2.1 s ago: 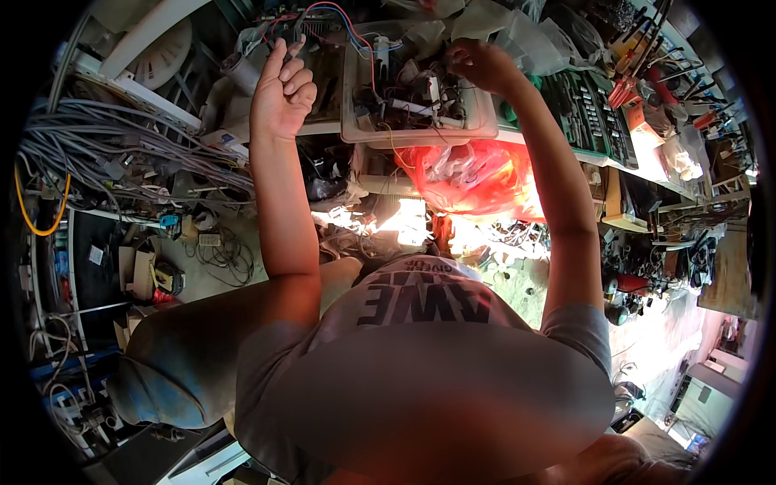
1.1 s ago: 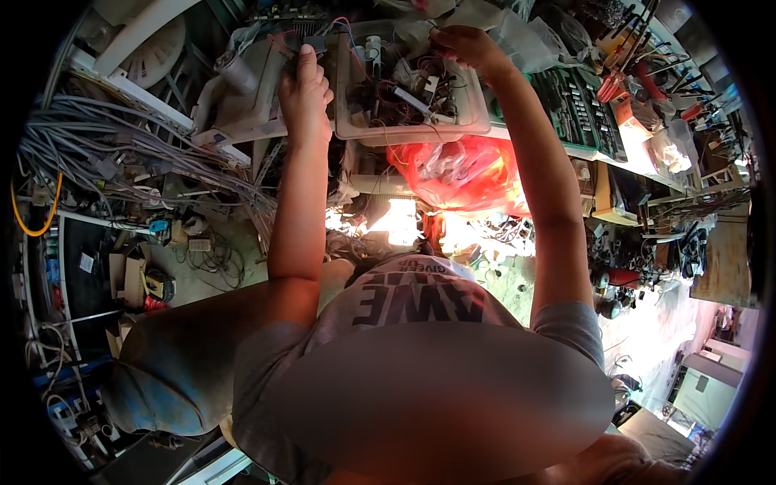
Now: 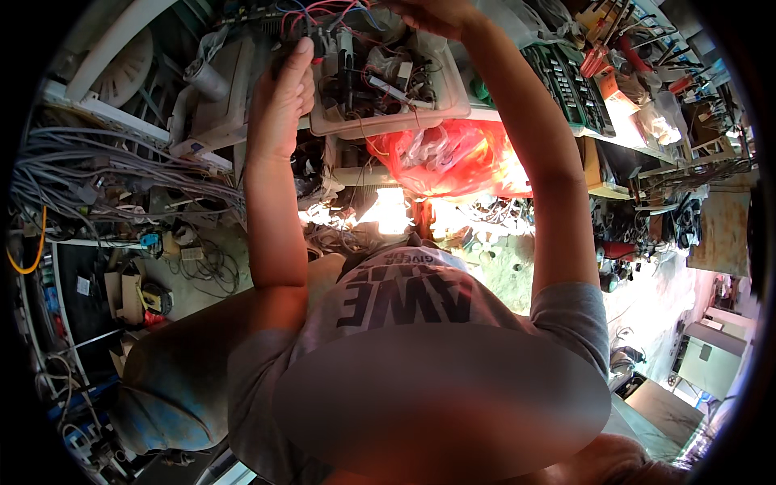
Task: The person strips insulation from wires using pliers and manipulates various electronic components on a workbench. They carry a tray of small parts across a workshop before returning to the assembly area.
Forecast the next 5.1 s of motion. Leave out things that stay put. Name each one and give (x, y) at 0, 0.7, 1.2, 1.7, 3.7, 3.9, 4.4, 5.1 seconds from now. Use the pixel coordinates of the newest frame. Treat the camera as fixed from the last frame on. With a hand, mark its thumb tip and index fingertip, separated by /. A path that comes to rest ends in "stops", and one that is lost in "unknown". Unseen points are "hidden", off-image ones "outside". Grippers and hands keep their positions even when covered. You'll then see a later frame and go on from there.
bunch of black components with red and blue wires: (308, 36) (207, 98) (195, 116) (193, 120) (274, 92) (230, 119) (223, 127) (227, 131)
large translucent plastic bag: (439, 2) (439, 2) (439, 2) (439, 2) hidden hidden outside outside
left hand: (302, 44)/(293, 80) (191, 115)/(219, 98) (184, 129)/(210, 143) (188, 136)/(214, 135) (273, 101)/(281, 121) (224, 129)/(242, 154) (215, 139)/(236, 161) (218, 140)/(240, 153)
right hand: outside (401, 56)/(403, 51) outside/(411, 2) (399, 68)/(405, 64) (369, 17)/(356, 10) (392, 6)/outside outside (404, 30)/(398, 5)

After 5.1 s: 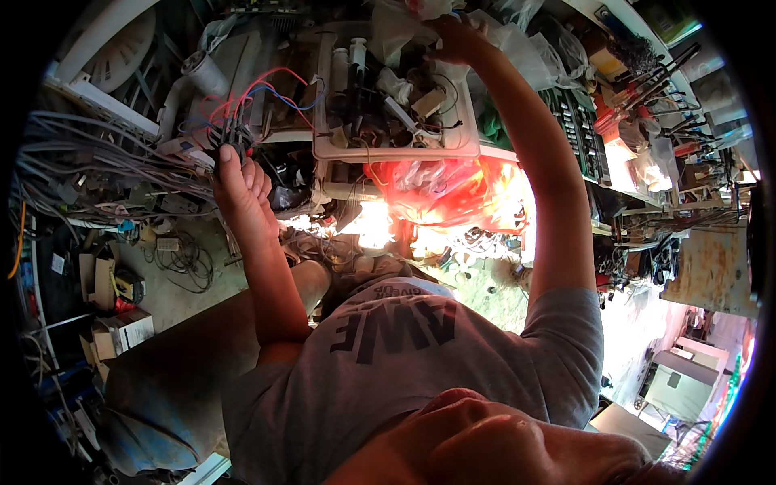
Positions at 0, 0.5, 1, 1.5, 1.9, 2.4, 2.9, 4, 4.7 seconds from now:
bunch of black components with red and blue wires: (230, 136) (238, 130) (231, 138) (224, 142) (222, 142) (226, 137) (239, 126) (248, 124) (247, 122)
small clear plastic bag: (394, 85) (394, 85) (394, 85) (405, 82) (418, 52) (421, 53) (421, 51) (423, 89) (476, 84)
large translucent plastic bag: (439, 17) (466, 29) (451, 30) (455, 40) stops
left hand: (220, 146)/(241, 163) (228, 142)/(248, 160) (221, 148)/(242, 164) (213, 154)/(235, 181) (212, 154)/(233, 183) (216, 147)/(237, 172) (226, 137)/(246, 165) (240, 132)/(252, 168) (248, 129)/(259, 147)
right hand: (430, 50)/(429, 22) (476, 15)/(483, 4) (461, 18)/(468, 11) (416, 86)/(402, 75) (433, 46)/(421, 35) (442, 52)/(423, 35) (454, 82)/(431, 56) (467, 65)/(434, 63) (514, 56)/(493, 45)

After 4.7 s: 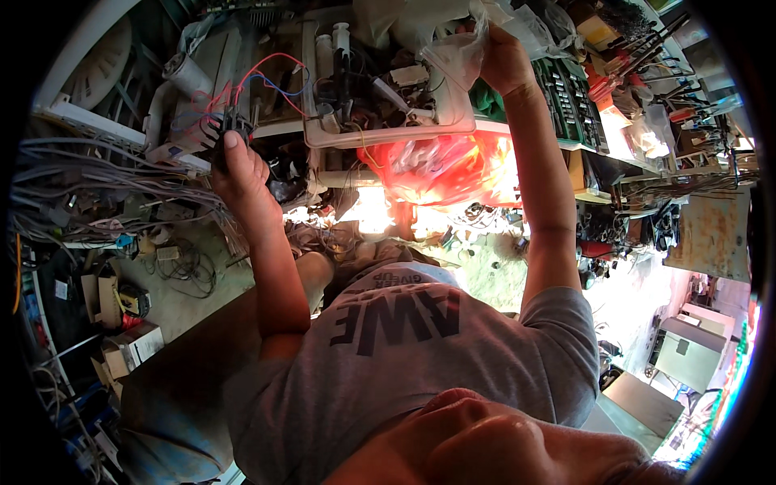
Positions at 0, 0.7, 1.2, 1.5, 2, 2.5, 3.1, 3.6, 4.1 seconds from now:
bunch of black components with red and blue wires: (228, 125) (302, 87) (309, 87) stops
small clear plastic bag: (456, 56) (428, 91) (415, 94) (426, 81) (428, 90) (414, 102) (426, 81) (452, 100) (446, 116)
left hand: (230, 132)/(244, 148) (324, 82)/(306, 81) (330, 88)/(308, 87) (333, 89)/(311, 87) stops
right hand: (490, 25)/(468, 17) (429, 64)/(427, 51) (452, 106)/(454, 94) (453, 59)/(455, 52) (461, 60)/(446, 53) (430, 68)/(415, 53) (441, 35)/(429, 36) (469, 56)/(459, 64) (482, 113)/(476, 112)

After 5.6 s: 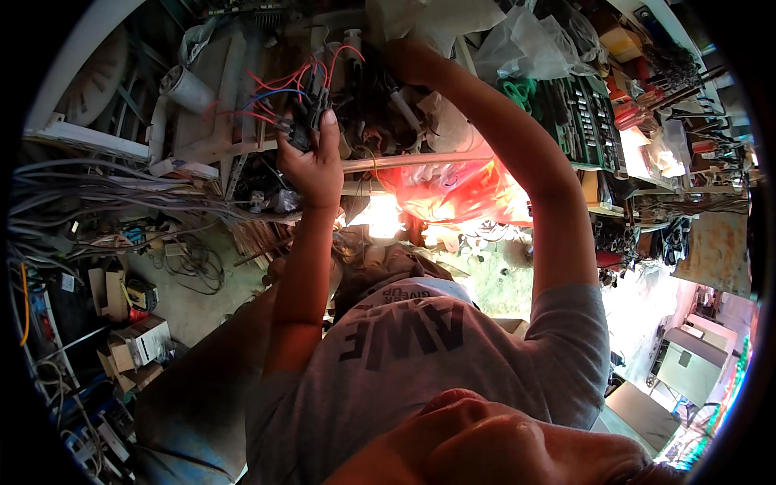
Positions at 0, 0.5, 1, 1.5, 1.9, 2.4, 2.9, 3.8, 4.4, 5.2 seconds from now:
bunch of black components with red and blue wires: (304, 118) (310, 115) (308, 113) (310, 113) (307, 113) (299, 109) (412, 93) (390, 87) stops
black tube: hidden (400, 66) (426, 36) (435, 43) (482, 41) (467, 109) (466, 130) stops
left hand: (329, 113)/(303, 104) (337, 112)/(312, 104) (333, 110)/(312, 101) (334, 109)/(311, 103) (333, 106)/(309, 103) (324, 102)/(306, 99) (415, 118)/(393, 90) (455, 270)/(474, 256) (418, 203)/(426, 186) (385, 131)/(389, 110)
right hand: (388, 67)/(390, 62) (396, 45)/(393, 45) (449, 24)/(430, 11) (461, 29)/(440, 14) (508, 40)/(502, 27) (475, 123)/(482, 110) (490, 188)/(515, 160) (441, 243)/(423, 231) (436, 254)/(430, 249) (422, 258)/(417, 259)

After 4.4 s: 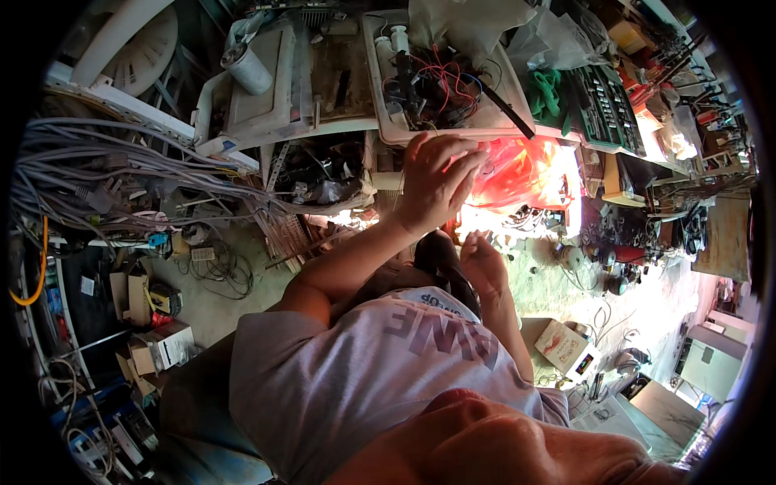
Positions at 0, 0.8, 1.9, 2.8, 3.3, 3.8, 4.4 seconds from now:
small metal part: hidden (455, 249) (501, 328) (415, 412) (450, 412) (452, 434) (440, 444)
left hand: (473, 172)/(482, 154) (433, 115)/(437, 95) (432, 100)/(420, 87) (427, 91)/(409, 70) (421, 86)/(405, 64) (441, 253)/(443, 231) (526, 338)/(521, 322)
right hand: (480, 235)/(475, 231) (467, 240)/(463, 241) (508, 323)/(505, 318) (424, 412)/(423, 412) (458, 414)/(456, 411) (457, 434)/(456, 432) (446, 445)/(444, 442)

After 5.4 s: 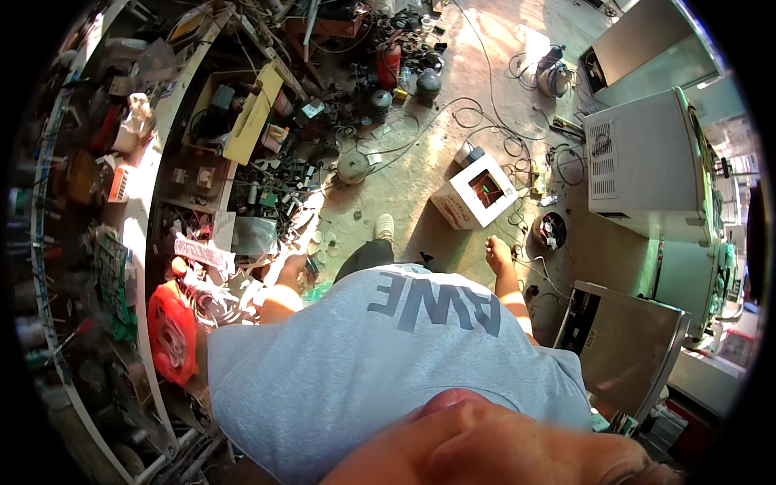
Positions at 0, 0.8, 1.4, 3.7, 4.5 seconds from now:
small metal part: (489, 246) hidden hidden (632, 19) hidden
left hand: (305, 253)/(305, 261) (367, 87)/(364, 94) (422, 18)/(419, 23) outside (641, 42)/(638, 42)
right hand: (490, 234)/(487, 238) (529, 132)/(525, 134) (563, 64)/(560, 65) (630, 18)/(630, 20) (637, 58)/(636, 56)

